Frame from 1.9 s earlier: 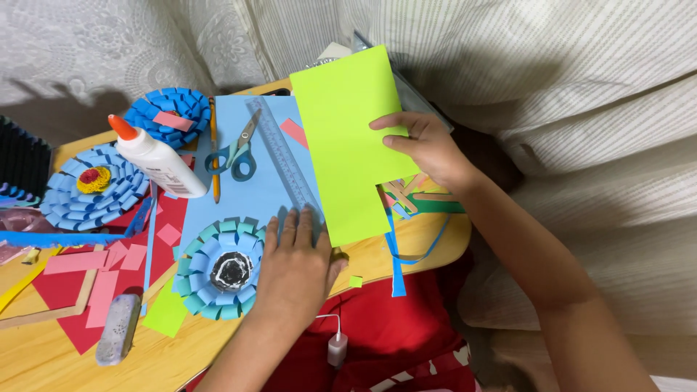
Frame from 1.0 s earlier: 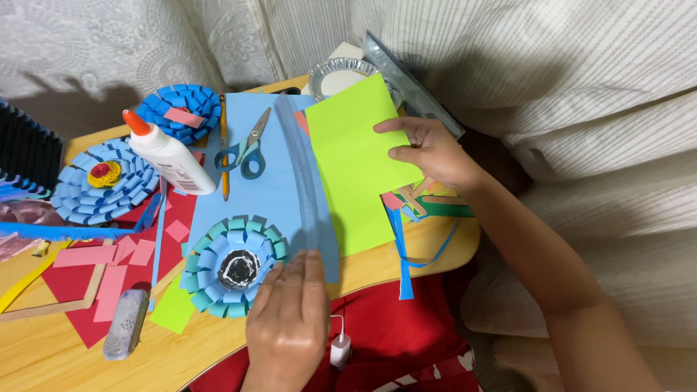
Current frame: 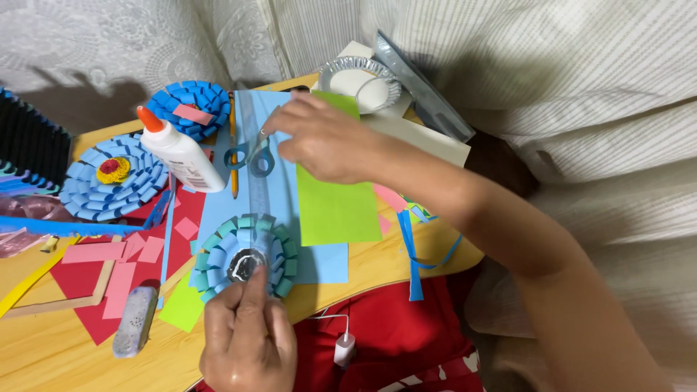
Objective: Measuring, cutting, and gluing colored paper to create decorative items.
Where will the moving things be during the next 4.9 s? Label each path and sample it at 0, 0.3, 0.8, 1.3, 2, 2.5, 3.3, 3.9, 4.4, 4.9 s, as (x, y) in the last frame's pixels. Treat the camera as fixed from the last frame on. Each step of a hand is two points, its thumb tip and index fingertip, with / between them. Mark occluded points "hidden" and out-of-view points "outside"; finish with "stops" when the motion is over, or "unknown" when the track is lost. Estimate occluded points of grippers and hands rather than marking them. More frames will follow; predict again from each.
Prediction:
lime green paper sheet: (335, 187) (323, 193) (317, 189) (303, 202) stops
clear plastic ruler: (256, 180) (282, 199) (327, 192) (324, 201) (324, 201) (324, 201) (324, 201) (325, 205) (340, 195) (346, 203)
yellow pencil: (233, 145) (233, 145) (233, 145) (233, 145) (237, 97) (242, 91) (292, 229) (333, 289) (335, 289) (320, 265)
left hand: (254, 290)/(259, 268) (301, 284)/(299, 267) (373, 294)/(346, 260) (273, 191)/(268, 196) (237, 123)/(243, 128) (228, 115)/(235, 117) (288, 243)/(307, 233) (350, 311)/(354, 283) (355, 305)/(363, 297) (355, 283)/(342, 255)
right hand: (294, 150)/(293, 159) (339, 149)/(312, 132) (355, 223)/(336, 198) (357, 231)/(338, 209) (365, 236)/(345, 215) (367, 236)/(345, 215) (362, 241)/(336, 219) (358, 243)/(331, 213) (359, 246)/(338, 205) (362, 244)/(348, 203)

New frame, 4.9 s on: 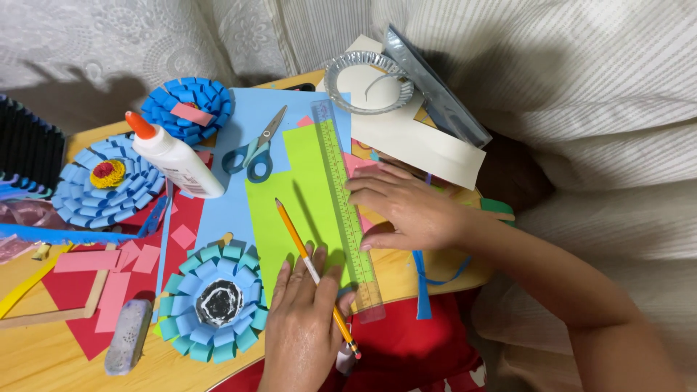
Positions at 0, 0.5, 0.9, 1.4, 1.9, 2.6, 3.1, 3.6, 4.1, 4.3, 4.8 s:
yellow pencil: (316, 275) (311, 274) (301, 278) (293, 285) (296, 271) (297, 270) (296, 273) (295, 273) (310, 272) stops
left hand: (353, 293)/(341, 263) (356, 294)/(337, 265) (348, 295)/(327, 264) (342, 300)/(320, 270) (334, 288)/(323, 265) (337, 288)/(324, 264) (343, 294)/(324, 267) (348, 297)/(324, 265) (348, 295)/(336, 277) stops
right hand: (362, 250)/(349, 206) (363, 215)/(359, 169) (349, 223)/(330, 182) (343, 237)/(335, 186) (346, 230)/(330, 162) (353, 246)/(330, 161) stops

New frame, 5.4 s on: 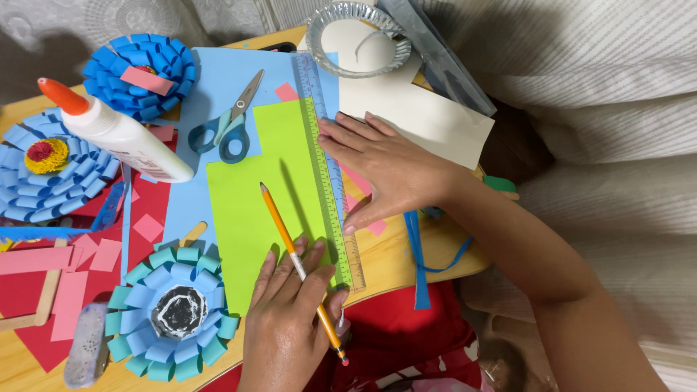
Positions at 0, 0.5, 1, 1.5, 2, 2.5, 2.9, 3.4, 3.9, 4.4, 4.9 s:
clear plastic ruler: (328, 180) (331, 182) (327, 178) (322, 178) (333, 191) (394, 268) (397, 274) (397, 273) (405, 277) (366, 245) (351, 259)
yellow pencil: (302, 270) (302, 270) (302, 268) (302, 268) (303, 268) (252, 132) (261, 119) (270, 121) (275, 162) (300, 327) outside
left hand: (343, 291)/(333, 275) (344, 290)/(333, 276) (343, 289)/(332, 274) (342, 289)/(332, 274) (345, 286)/(333, 273) (275, 94)/(290, 110) (272, 92)/(289, 116) (285, 92)/(298, 117) (292, 136)/(301, 161) (333, 300)/(329, 313) (345, 365)/(342, 382)
right hand: (344, 232)/(318, 138) (342, 235)/(320, 137) (341, 235)/(319, 137) (342, 234)/(320, 137) (341, 234)/(318, 138) (337, 244)/(321, 144) (339, 245)/(321, 146) (338, 246)/(322, 147) (336, 247)/(323, 149) (345, 243)/(320, 138) (347, 239)/(319, 135)

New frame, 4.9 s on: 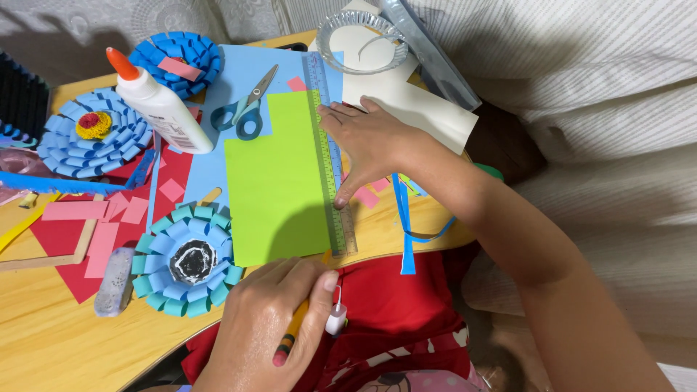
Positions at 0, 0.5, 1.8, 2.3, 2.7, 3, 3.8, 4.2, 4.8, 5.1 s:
lime green paper sheet: (283, 180) (283, 180) (299, 184) (320, 169) (345, 118) (329, 83) (250, 53) (248, 66) (246, 81) (248, 82)
clear plastic ruler: (330, 162) (339, 162) (332, 181) stops
yellow pencil: (301, 314) (208, 296) (83, 270) stops
blue-handled scissors: (245, 107) (245, 107) (246, 103) (260, 85) (255, 64) (261, 122) (312, 251) (315, 233) stops
left hand: (328, 277)/(326, 298) (246, 259)/(249, 273) (249, 147)/(242, 144) (245, 116)/(245, 100) (234, 100)/(230, 89) (261, 158)/(273, 129) (326, 286)/(310, 238) (319, 270)/(310, 214) stops
right hand: (342, 210)/(322, 119) (362, 208)/(324, 126) (311, 145)/(304, 105) (321, 105)/(342, 74) (360, 71)/(355, 31) (360, 65)/(358, 44) (317, 139)/(298, 33) (320, 158)/(304, 55) (321, 167)/(303, 69) (322, 167)/(304, 70)

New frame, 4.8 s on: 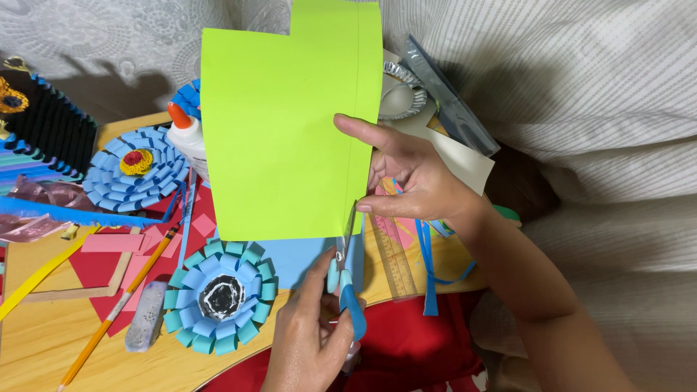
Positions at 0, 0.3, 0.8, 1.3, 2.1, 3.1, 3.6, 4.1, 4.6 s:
lime green paper sheet: (290, 131) (291, 132) (293, 132) (294, 134) (292, 150) (290, 166) (289, 174) stops
left hand: (349, 305)/(339, 249) (348, 305)/(339, 249) (347, 305)/(340, 250) (346, 309)/(339, 256) (346, 313)/(343, 267) (346, 317)/(334, 272) (345, 312)/(342, 307) (347, 308)/(354, 296) (346, 311)/(337, 314)
right hand: (356, 211)/(345, 123) (356, 211)/(346, 123) (358, 211)/(348, 125) (359, 211)/(349, 126) (360, 218)/(346, 146) (361, 212)/(354, 146) (359, 222)/(344, 155) (357, 220)/(342, 154) (357, 211)/(348, 158)

